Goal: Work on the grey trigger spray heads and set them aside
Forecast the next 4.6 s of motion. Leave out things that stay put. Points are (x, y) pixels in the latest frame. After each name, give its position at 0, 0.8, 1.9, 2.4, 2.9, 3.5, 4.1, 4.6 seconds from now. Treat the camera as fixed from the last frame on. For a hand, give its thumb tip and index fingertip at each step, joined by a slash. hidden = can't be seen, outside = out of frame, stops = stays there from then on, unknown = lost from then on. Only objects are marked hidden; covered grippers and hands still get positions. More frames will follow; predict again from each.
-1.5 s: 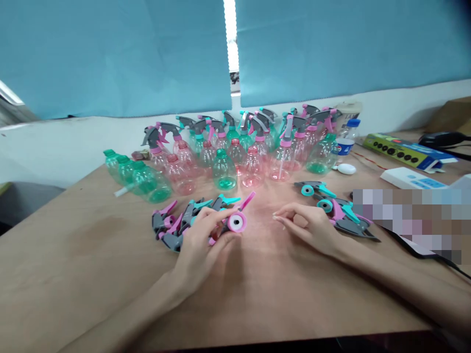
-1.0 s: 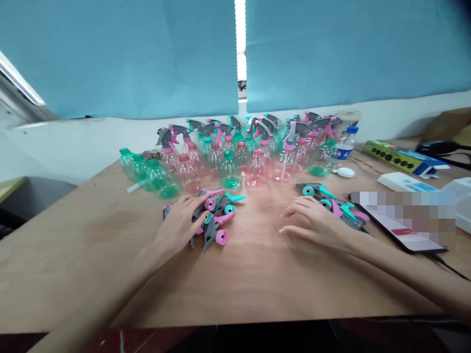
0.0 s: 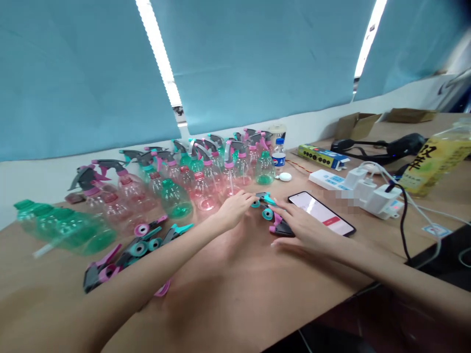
grey spray head with teal collar and trigger: (271, 213) (243, 221) (231, 239) (220, 251) (221, 255) (210, 252) (210, 252) (216, 253)
grey spray head with pink collar and trigger: (283, 227) (277, 221) (302, 223) (284, 226) (272, 219) stops
left hand: (242, 207)/(259, 203) (238, 232)/(249, 220) (232, 251)/(231, 243) (225, 264)/(226, 251) (229, 266)/(230, 253) (222, 259)/(219, 247) (220, 259)/(221, 246) (225, 264)/(226, 254)
right hand: (274, 245)/(268, 209) (262, 245)/(247, 231) (253, 232)/(259, 211) (269, 241)/(275, 209) (244, 237)/(248, 206) (216, 245)/(219, 248) (220, 251)/(219, 255) (218, 251)/(222, 258)

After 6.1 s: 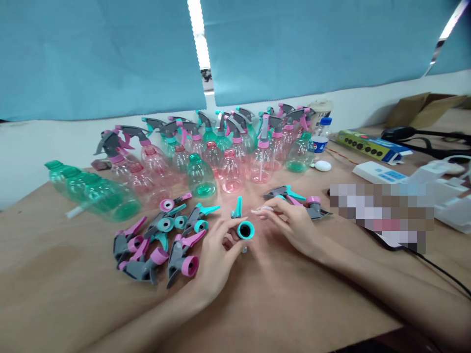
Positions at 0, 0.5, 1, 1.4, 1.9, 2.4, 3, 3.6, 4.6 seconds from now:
left hand: (247, 241)/(249, 224) (245, 238)/(249, 224) (244, 240)/(248, 226) (247, 239)/(249, 224) (249, 241)/(252, 226) (250, 246)/(253, 231) (252, 248)/(257, 232) (251, 246)/(255, 229) (251, 245)/(253, 225)
right hand: (263, 214)/(261, 212) (263, 211)/(256, 209) (263, 217)/(254, 220) (254, 232)/(253, 236) (262, 228)/(262, 226) (260, 239)/(253, 237) (264, 244)/(259, 244) (255, 238)/(252, 236) (258, 240)/(255, 239)

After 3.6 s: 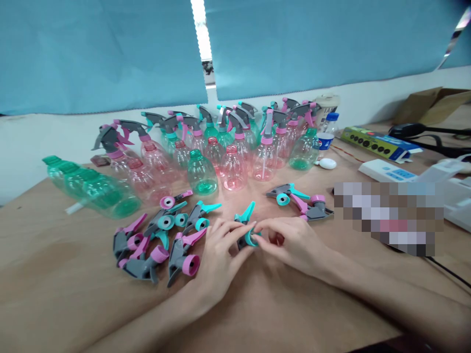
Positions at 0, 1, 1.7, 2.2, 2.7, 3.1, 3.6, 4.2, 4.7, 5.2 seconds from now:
grey spray head with teal collar and trigger: (247, 234) (249, 234) (162, 244) (196, 228) (185, 226) stops
grey spray head with pink collar and trigger: (314, 209) (314, 209) (314, 209) (315, 212) (304, 213) (308, 223) (285, 245) (264, 244) (253, 235) (246, 233)
grey spray head with teal collar and trigger: (283, 194) (283, 194) (283, 194) (283, 194) (283, 194) (289, 186) (298, 192) (286, 196) (300, 219) (294, 211)
left hand: (253, 245)/(258, 228) (253, 244)/(256, 224) (167, 252)/(171, 235) (208, 230)/(205, 219) (272, 213)/(272, 206) (292, 200)/(293, 186) (294, 244)/(288, 237) (273, 266)/(281, 248) (259, 250)/(259, 237) (254, 242)/(252, 233)
right hand: (258, 238)/(254, 236) (261, 240)/(258, 239) (257, 234)/(255, 232) (305, 214)/(300, 209) (310, 230)/(303, 205) (327, 248)/(316, 223) (293, 277)/(292, 248) (274, 211)/(271, 187) (277, 222)/(276, 222) (261, 240)/(252, 235)

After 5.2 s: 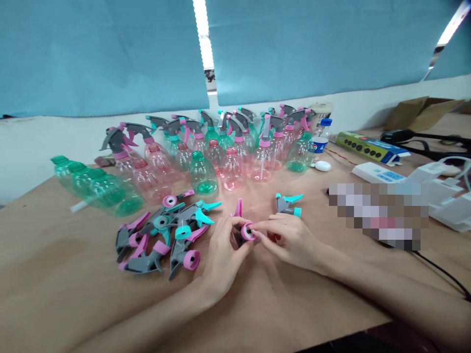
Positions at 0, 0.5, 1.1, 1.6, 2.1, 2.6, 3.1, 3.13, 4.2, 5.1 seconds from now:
left hand: (252, 237)/(250, 229) (256, 242)/(255, 232) (255, 241)/(255, 232) (249, 232)/(246, 223) (250, 230)/(245, 222) (257, 240)/(255, 227) (258, 244)/(258, 228) (259, 244)/(257, 228) (254, 242)/(258, 226) (256, 245)/(263, 231)
right hand: (258, 234)/(250, 230) (256, 243)/(255, 238) (262, 232)/(266, 241) (262, 248)/(271, 247) (266, 227)/(268, 224) (266, 218)/(256, 212) (260, 232)/(256, 231) (261, 231)/(256, 229) (264, 235)/(261, 234) (258, 237)/(257, 239)

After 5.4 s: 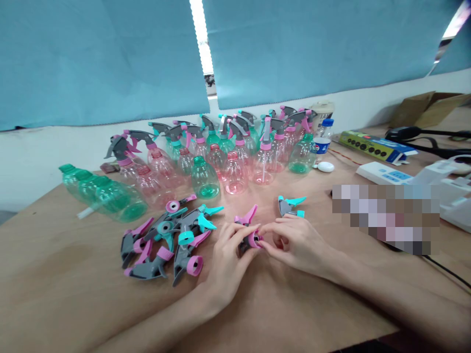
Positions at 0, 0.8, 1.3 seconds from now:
grey spray head with pink collar and trigger: (249, 237) (248, 246) (233, 208)
left hand: (258, 247)/(262, 232) (252, 257)/(255, 229) (202, 238)/(193, 219)
right hand: (263, 240)/(261, 238) (254, 266)/(251, 240) (230, 218)/(236, 207)

